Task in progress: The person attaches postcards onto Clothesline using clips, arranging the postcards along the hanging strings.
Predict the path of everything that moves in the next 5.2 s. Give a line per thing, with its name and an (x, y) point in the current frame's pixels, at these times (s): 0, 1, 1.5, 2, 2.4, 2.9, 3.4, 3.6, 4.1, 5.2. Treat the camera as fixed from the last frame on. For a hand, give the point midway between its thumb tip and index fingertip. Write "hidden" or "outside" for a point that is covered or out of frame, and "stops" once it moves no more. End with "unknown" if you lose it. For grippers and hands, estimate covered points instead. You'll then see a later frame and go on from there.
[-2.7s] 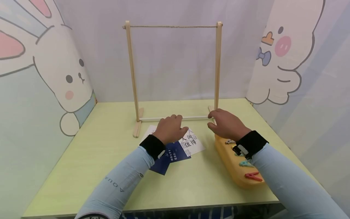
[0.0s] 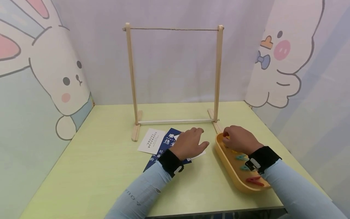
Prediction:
left hand: (208, 137) (221, 146) (222, 150) (222, 152) (222, 152) (222, 154) (222, 154) (222, 154) (222, 155) (205, 146)
right hand: (226, 139) (229, 143) (229, 144) (229, 146) (230, 147) (231, 149) (231, 150) (232, 150) (230, 147) (231, 146)

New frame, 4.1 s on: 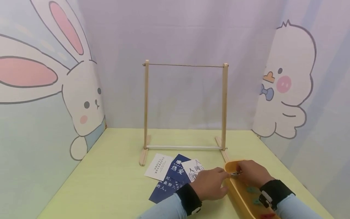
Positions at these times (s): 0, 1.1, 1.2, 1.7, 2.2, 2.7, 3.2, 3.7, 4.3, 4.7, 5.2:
gray clothespin: (237, 174) (240, 170) (240, 169) (240, 170) (240, 167) (241, 163) (240, 160) (233, 157) (231, 154) (227, 153) (224, 152)
left hand: (231, 181) (213, 171) (209, 169) (201, 167) (196, 164) (193, 165) (190, 164) (185, 161) (177, 160) (172, 163) (169, 168)
right hand: (239, 174) (240, 172) (240, 172) (239, 172) (241, 169) (242, 163) (241, 159) (234, 158) (232, 156) (229, 155) (225, 155)

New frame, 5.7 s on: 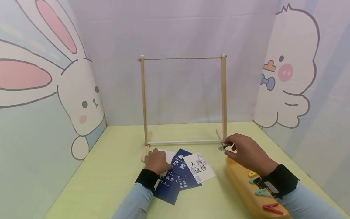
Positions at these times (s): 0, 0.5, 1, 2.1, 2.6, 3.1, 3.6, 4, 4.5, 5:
gray clothespin: (225, 147) (224, 148) (222, 147) (219, 147) (217, 148) stops
white postcard with small text: (168, 159) (167, 159) (167, 159) (167, 159) (167, 155) (165, 153) stops
left hand: (171, 164) (171, 164) (171, 164) (170, 165) (170, 160) (168, 158) (166, 157) (166, 157) (164, 157) (163, 152)
right hand: (226, 149) (225, 150) (224, 150) (221, 150) (220, 151) (218, 151) stops

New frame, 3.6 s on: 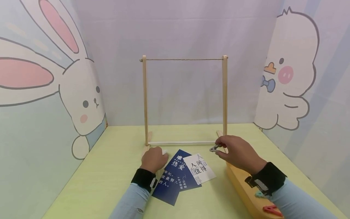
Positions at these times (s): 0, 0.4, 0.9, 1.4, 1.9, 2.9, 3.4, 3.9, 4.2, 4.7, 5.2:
gray clothespin: (215, 148) (215, 148) (215, 148) (215, 149) (214, 147) (209, 139) (206, 131) (197, 119) (192, 113) (186, 103) (181, 94)
white postcard with small text: (165, 153) (164, 152) (166, 152) (166, 151) (167, 149) (166, 144) (164, 138) (160, 130) (158, 126) (156, 119) (155, 110)
left hand: (166, 157) (166, 157) (164, 157) (164, 153) (164, 150) (164, 145) (162, 136) (158, 128) (156, 124) (154, 116) (152, 108)
right hand: (217, 150) (217, 150) (217, 151) (217, 151) (216, 149) (212, 142) (209, 134) (200, 122) (195, 116) (190, 106) (185, 97)

